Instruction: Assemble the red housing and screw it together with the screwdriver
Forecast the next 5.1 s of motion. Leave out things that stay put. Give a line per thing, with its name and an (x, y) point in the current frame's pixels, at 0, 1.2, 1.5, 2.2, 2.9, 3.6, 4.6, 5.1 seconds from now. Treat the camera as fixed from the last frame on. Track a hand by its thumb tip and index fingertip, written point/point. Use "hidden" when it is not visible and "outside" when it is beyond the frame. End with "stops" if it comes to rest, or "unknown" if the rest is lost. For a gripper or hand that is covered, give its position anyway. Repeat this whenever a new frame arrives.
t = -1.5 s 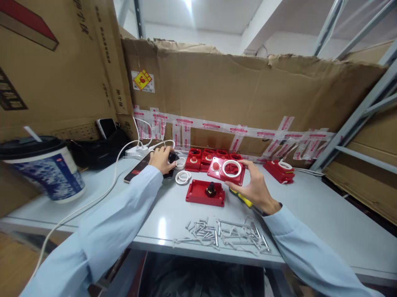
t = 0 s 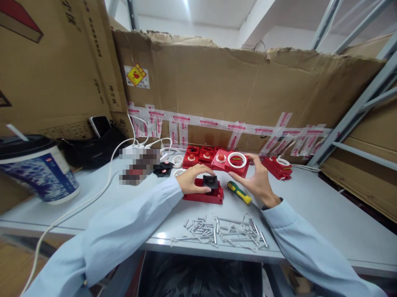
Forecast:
white plastic ring: (179, 172) (190, 166) (205, 175) (181, 170) stops
thin dark square plate: hidden hidden hidden (167, 170) (169, 170) (210, 178) stops
left hand: (209, 189)/(215, 176) (191, 174)/(193, 162) (208, 182)/(209, 168) (172, 178)/(172, 170) (169, 177)/(169, 172) (212, 187)/(213, 177) stops

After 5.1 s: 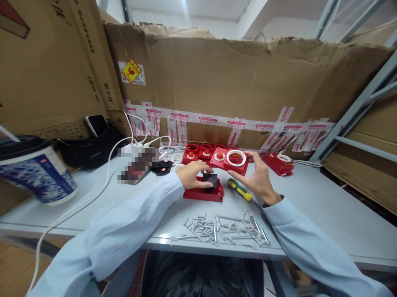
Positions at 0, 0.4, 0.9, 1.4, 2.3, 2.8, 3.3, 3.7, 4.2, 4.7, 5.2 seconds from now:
red housing cover with white ring: (229, 160) (229, 160) (229, 160) (229, 160) (229, 160) (211, 171) (207, 178) (207, 181) stops
left hand: (211, 186)/(213, 175) (212, 186)/(213, 174) (213, 186)/(214, 175) (212, 187)/(213, 176) (213, 187)/(214, 175) (211, 186)/(214, 157) (208, 191)/(213, 167) (208, 196)/(213, 172) (208, 197)/(211, 172) (207, 199)/(211, 172) (208, 199)/(209, 176)

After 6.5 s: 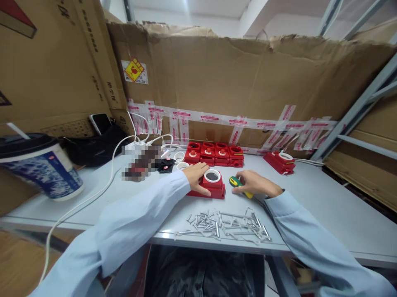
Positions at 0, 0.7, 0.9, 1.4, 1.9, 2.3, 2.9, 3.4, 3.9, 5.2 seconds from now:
green and yellow screwdriver: (244, 191) (234, 183) (231, 186) (230, 187) (232, 186) (233, 184) (236, 179) (234, 182) (253, 163) (242, 163)
small silver screw: hidden hidden hidden hidden (211, 213) (212, 213) (212, 207) (210, 208) (222, 177) (221, 174)
right hand: (233, 190)/(236, 183) (228, 172)/(233, 175) (227, 175)/(231, 178) (226, 177)/(231, 180) (227, 174)/(232, 178) (229, 174)/(234, 176) (234, 166)/(239, 170) (232, 168)/(236, 173) (254, 152)/(259, 156) (244, 152)/(247, 157)

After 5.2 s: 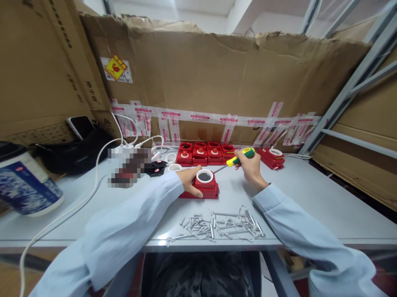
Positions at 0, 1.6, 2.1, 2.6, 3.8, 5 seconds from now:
green and yellow screwdriver: (234, 161) (216, 151) stops
right hand: (236, 150)/(239, 155) (215, 141)/(210, 133) (213, 141)/(212, 136) (211, 146)/(214, 138) (218, 154)/(211, 139) (213, 155)/(211, 139)

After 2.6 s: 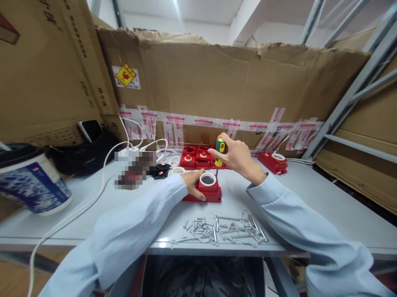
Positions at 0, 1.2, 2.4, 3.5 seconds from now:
right hand: (214, 150)/(217, 142) (221, 158)/(214, 143) (216, 158)/(214, 143) (215, 154)/(215, 140)

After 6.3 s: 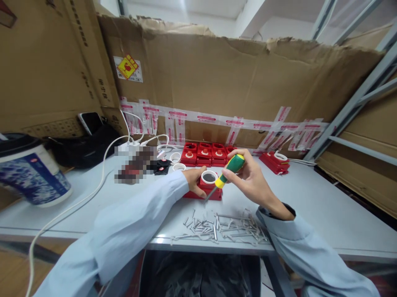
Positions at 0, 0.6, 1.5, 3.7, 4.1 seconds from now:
green and yellow screwdriver: (223, 177) (243, 163) (237, 168) (229, 168) (227, 167)
small silver screw: (205, 201) (221, 185) (220, 189) stops
right hand: (224, 173)/(229, 158) (244, 156)/(251, 144) (236, 162)/(242, 151) (224, 165)/(227, 147) (223, 166)/(223, 146)

